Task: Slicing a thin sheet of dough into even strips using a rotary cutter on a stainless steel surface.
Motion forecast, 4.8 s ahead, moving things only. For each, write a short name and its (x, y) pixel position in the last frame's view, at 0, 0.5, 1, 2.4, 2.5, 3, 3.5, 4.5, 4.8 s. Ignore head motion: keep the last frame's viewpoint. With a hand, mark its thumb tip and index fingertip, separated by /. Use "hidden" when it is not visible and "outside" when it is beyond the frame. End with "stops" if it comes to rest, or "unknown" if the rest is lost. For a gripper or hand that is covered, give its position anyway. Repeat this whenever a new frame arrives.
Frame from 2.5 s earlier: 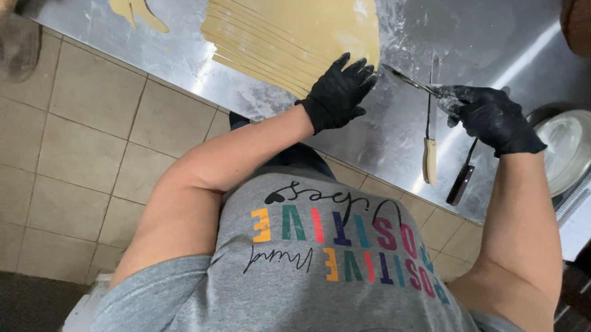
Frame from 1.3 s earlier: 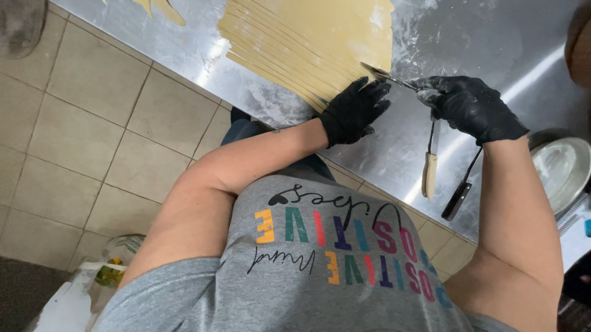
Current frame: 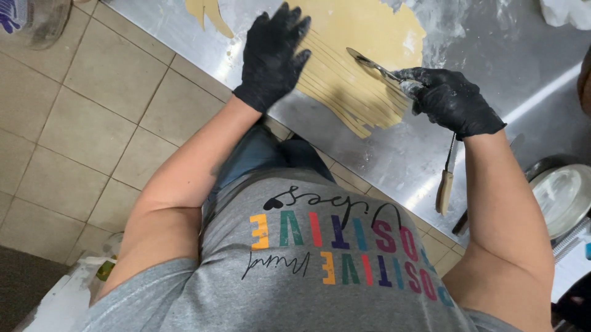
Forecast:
metal rotary cutter wheel: (390, 74) (375, 63) (356, 47) (450, 121) (447, 122) (442, 125) (425, 112) (400, 93) (394, 87)
left hand: (305, 52)/(307, 19) (286, 39)/outside (289, 40)/outside (377, 121)/(394, 97) (379, 124)/(394, 100) (387, 131)/(402, 115) (388, 133)/(403, 118) (375, 138)/(391, 120) (349, 108)/(359, 89)
right hand: (414, 98)/(401, 78) (399, 91)/(386, 67) (382, 78)/(369, 51) (483, 158)/(463, 128) (465, 143)/(461, 131) (466, 143)/(455, 133) (444, 125)/(440, 123) (425, 118)/(411, 97) (423, 109)/(407, 92)

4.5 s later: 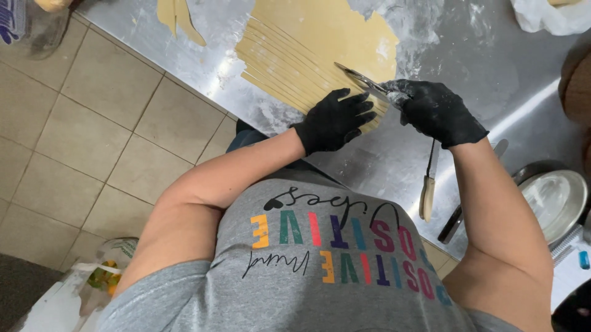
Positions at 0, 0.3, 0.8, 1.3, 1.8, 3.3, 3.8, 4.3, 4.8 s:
metal rotary cutter wheel: (377, 87) (371, 82) (363, 74) (355, 65) (331, 48) (439, 81) (443, 122) (431, 121) (420, 111)
left hand: (357, 133)/(371, 115) (329, 103)/(338, 84) (334, 105)/(343, 80) (256, 24)/outside (257, 27)/outside (353, 87)/(364, 79) (384, 113)/(392, 90) (373, 135)/(386, 115) (375, 140)/(389, 115)
right hand: (402, 111)/(388, 91) (399, 101)/(384, 86) (389, 104)/(371, 78) (383, 95)/(368, 71) (362, 81)/(342, 52) (465, 121)/(451, 90) (456, 144)/(453, 131) (449, 138)/(442, 126) (440, 127)/(436, 124)

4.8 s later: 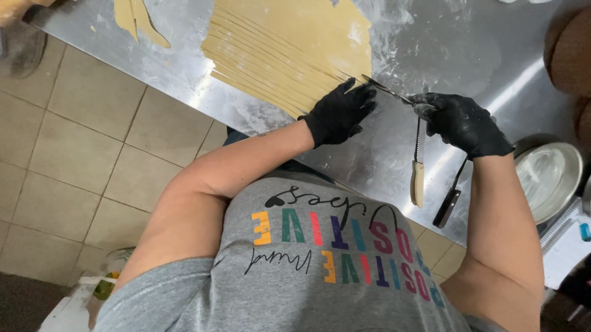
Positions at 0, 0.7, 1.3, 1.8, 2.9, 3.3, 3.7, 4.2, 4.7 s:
metal rotary cutter wheel: (401, 98) (374, 83) (349, 66) (330, 52) (268, 13) outside (415, 88) (420, 100) (417, 94)
left hand: (359, 130)/(372, 104) (362, 133)/(376, 107) (231, 17)/outside (227, 12)/outside (226, 13)/(232, 1) (231, 16)/(238, 4) (331, 90)/(344, 69) (367, 120)/(382, 91) (373, 120)/(384, 96)
right hand: (421, 113)/(418, 110) (395, 98)/(391, 88) (378, 86)/(363, 72) (360, 81)/(342, 58) (302, 43)/(281, 17) (311, 16)/outside (451, 127)/(430, 97) (438, 112)/(434, 108) (440, 108)/(429, 102)

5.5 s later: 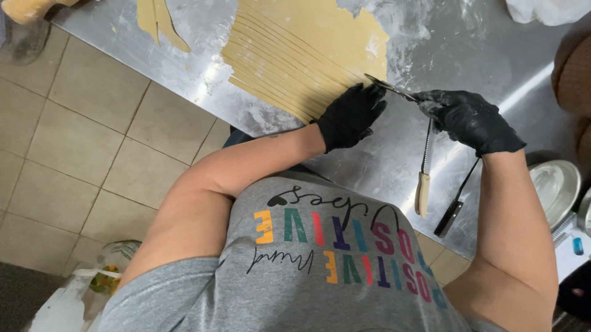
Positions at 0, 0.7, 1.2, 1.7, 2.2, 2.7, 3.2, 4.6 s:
metal rotary cutter wheel: (405, 95) (382, 82) (365, 70) (352, 56) (323, 36) (293, 16) (337, 31) (406, 100)
left hand: (372, 132)/(384, 103) (371, 132)/(383, 100) (281, 40)/(280, 19) (256, 25)/outside (253, 28)/outside (244, 24)/(250, 2) (269, 48)/(281, 43) (363, 131)/(376, 101)
right hand: (439, 120)/(419, 101) (403, 96)/(397, 90) (388, 83)/(377, 75) (383, 79)/(362, 61) (358, 59)/(337, 39) (327, 41)/(305, 21) (371, 53)/(353, 33) (424, 115)/(417, 107)

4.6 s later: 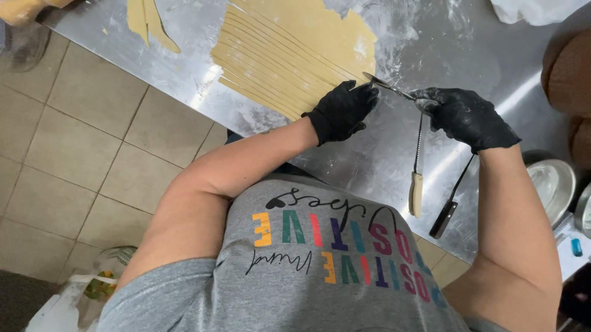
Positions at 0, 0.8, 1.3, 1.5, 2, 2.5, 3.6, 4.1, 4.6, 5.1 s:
metal rotary cutter wheel: (404, 94) (379, 79) (364, 67) (359, 63) (350, 50) (339, 37) outside (423, 86) (423, 93) (418, 90)
left hand: (362, 128)/(374, 98) (365, 126)/(376, 98) (316, 92)/(320, 68) (291, 63)/(294, 36) (277, 28)/outside (271, 24)/outside (230, 13)/outside (351, 105)/(363, 82) (368, 118)/(380, 87) (370, 121)/(383, 88)
right hand: (423, 109)/(415, 102) (397, 90)/(395, 86) (393, 89)/(377, 71) (387, 84)/(371, 68) (374, 71)/(361, 58) (372, 73)/(350, 43) (320, 17)/outside (456, 115)/(444, 97) (449, 114)/(439, 103) (446, 109)/(433, 99)

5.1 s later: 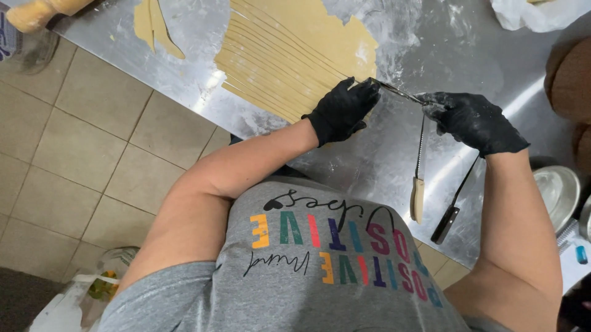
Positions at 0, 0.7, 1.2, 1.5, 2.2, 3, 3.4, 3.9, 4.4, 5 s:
metal rotary cutter wheel: (410, 98) (387, 85) (367, 72) (354, 62) (337, 44) (307, 12) outside outside (388, 61) (422, 101)
left hand: (363, 127)/(376, 95) (362, 129)/(377, 99) (350, 113)/(357, 80) (341, 101)/(347, 63) outside outside outside outside (320, 73)/(328, 48) (368, 130)/(383, 99)
right hand: (437, 118)/(426, 108) (407, 102)/(405, 96) (389, 90)/(384, 83) (382, 91)/(366, 68) (365, 62)/(350, 47) (334, 32)/(319, 18) (319, 14)/(304, 6) (303, 13)/outside (416, 89)/(400, 65) (451, 127)/(438, 110)

